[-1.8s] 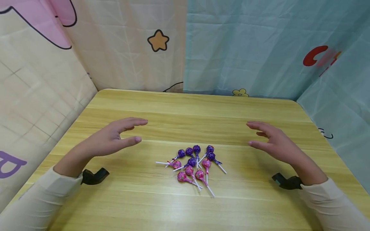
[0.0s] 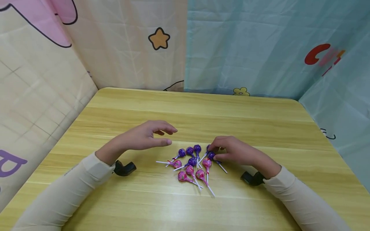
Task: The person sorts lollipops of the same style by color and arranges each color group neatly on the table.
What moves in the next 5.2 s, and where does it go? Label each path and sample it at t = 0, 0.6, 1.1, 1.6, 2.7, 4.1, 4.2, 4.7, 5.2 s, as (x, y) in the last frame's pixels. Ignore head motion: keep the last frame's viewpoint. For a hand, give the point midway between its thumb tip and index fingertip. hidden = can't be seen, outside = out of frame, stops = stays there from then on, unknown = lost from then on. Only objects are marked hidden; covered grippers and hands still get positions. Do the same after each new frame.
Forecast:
purple lollipop: (180, 154) (180, 154) (180, 154) (182, 153) (183, 153) (178, 119) (177, 118) (175, 112) (175, 113)
left hand: (173, 138) (178, 143) (181, 149) (182, 152) (182, 155) (178, 117) (177, 115) (175, 109) (175, 110)

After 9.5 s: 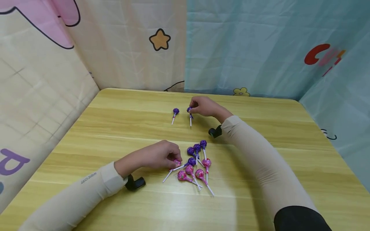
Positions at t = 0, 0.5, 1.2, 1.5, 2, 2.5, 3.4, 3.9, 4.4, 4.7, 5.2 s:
purple lollipop: (190, 114) (184, 114) stops
right hand: (189, 110) (184, 110) (181, 110) (181, 110) (181, 111) (183, 110) (196, 130) (202, 141) (201, 144) stops

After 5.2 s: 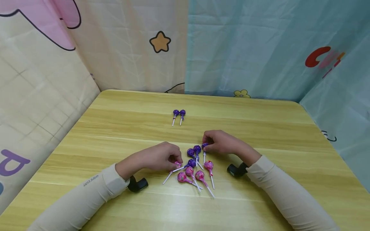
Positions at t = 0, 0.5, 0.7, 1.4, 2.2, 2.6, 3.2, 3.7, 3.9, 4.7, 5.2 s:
purple lollipop: (205, 149) (205, 149) (205, 148) (205, 148) (205, 148) (205, 148) (205, 148) (206, 147) (206, 147) (206, 148) (204, 139)
pink lollipop: (176, 166) (176, 165) (175, 155) (171, 129) stops
left hand: (177, 169) (177, 165) (176, 154) (172, 129) (172, 129) (172, 129) (178, 139) (192, 163) (193, 165) stops
right hand: (202, 147) (203, 148) (203, 148) (203, 148) (203, 148) (203, 148) (203, 147) (203, 146) (203, 146) (203, 146) (201, 138)

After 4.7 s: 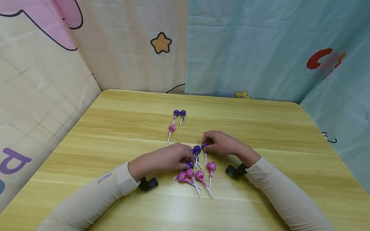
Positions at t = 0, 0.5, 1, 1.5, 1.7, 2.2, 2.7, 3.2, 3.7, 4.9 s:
purple lollipop: (205, 149) (203, 140) (195, 123) (191, 117) stops
right hand: (202, 148) (200, 140) (193, 122) (189, 115) (188, 115) (188, 114) (188, 113) (193, 114) (203, 129) (208, 169)

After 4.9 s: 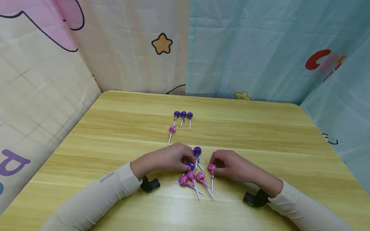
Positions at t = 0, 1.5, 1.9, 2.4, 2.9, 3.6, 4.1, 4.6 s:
purple lollipop: (191, 167) (196, 113) (197, 113) (196, 117) stops
left hand: (191, 169) (196, 111) (198, 112) (197, 115) (198, 115) (195, 113) (195, 128) (192, 158)

